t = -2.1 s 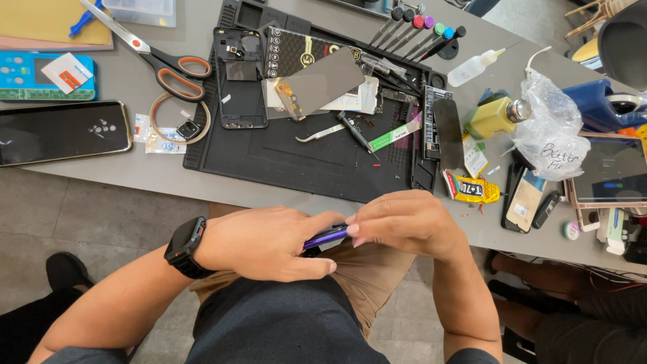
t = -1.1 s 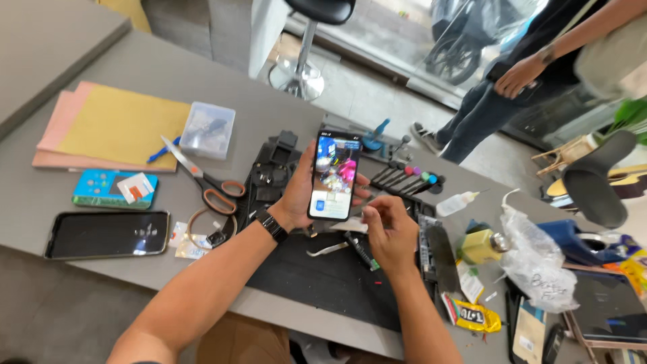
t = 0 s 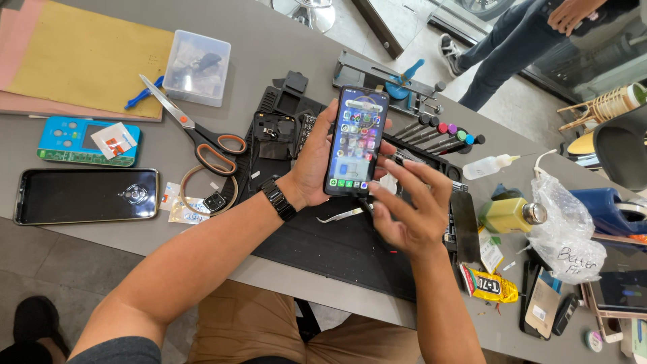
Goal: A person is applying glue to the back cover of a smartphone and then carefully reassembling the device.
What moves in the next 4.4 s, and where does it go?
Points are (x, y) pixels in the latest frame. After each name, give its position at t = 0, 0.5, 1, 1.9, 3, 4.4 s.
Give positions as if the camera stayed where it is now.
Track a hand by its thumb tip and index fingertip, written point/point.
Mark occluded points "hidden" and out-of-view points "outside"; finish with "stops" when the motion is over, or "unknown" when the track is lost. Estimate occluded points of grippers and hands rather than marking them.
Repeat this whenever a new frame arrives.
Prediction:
blue-purple smartphone: (356, 142) (367, 152) (370, 162) (367, 160) (374, 169) (384, 198)
left hand: (335, 107)/(393, 126) (349, 111)/(403, 148) (360, 123)/(402, 169) (351, 120)/(404, 162) (355, 124)/(407, 180) (374, 149)/(410, 219)
right hand: (376, 208)/(371, 194) (392, 189)/(399, 174) (404, 180)/(410, 159) (440, 173)/(461, 159) (419, 175)/(420, 155) (458, 170)/(443, 164)

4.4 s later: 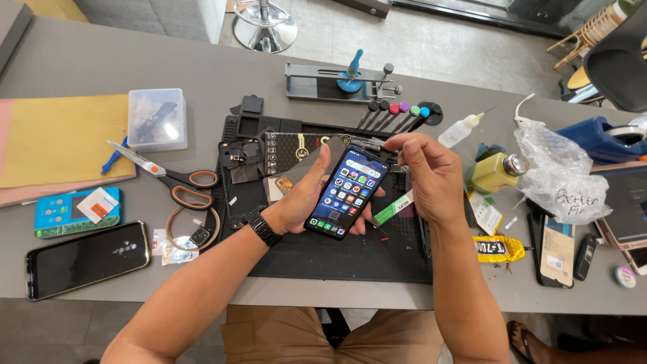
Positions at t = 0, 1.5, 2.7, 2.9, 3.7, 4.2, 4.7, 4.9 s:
blue-purple smartphone: (347, 192) (306, 150) (320, 152) (329, 158) (339, 163) (318, 191) (307, 190) (305, 188)
left hand: (323, 149)/(379, 206) (273, 119)/(334, 124) (289, 138)/(336, 127) (311, 139)/(304, 105) (352, 183)/(304, 128) (330, 209)/(321, 186) (306, 202)/(299, 176) (296, 191)/(288, 168)
right hand: (411, 146)/(397, 144) (338, 189)/(336, 192) (319, 209)/(360, 136) (337, 209)/(350, 143) (354, 178)/(360, 175) (324, 208)/(335, 201) (304, 202)/(316, 199) (311, 204)/(321, 198)

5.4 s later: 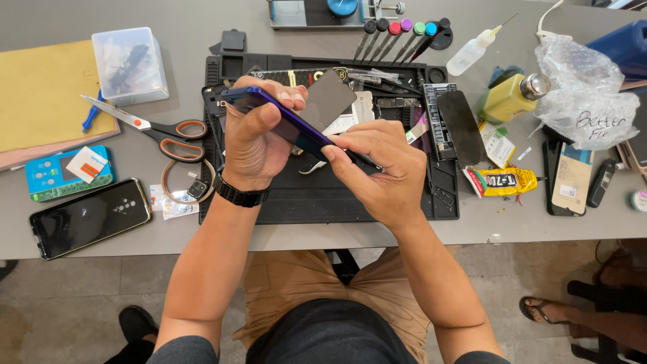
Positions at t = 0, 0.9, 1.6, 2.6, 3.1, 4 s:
blue-purple smartphone: (301, 129) (337, 218) (320, 223) (315, 233) (305, 235) (288, 214)
left hand: (278, 115)/(268, 96) (350, 219)/(385, 209) (338, 261)/(349, 236) (310, 254)/(316, 231) (295, 266)/(307, 227) (280, 205)/(277, 186)
right hand: (327, 154)/(335, 147) (327, 188)/(324, 187) (314, 233)/(306, 224) (335, 242)/(332, 225) (322, 246)/(321, 230) (303, 206)/(318, 192)

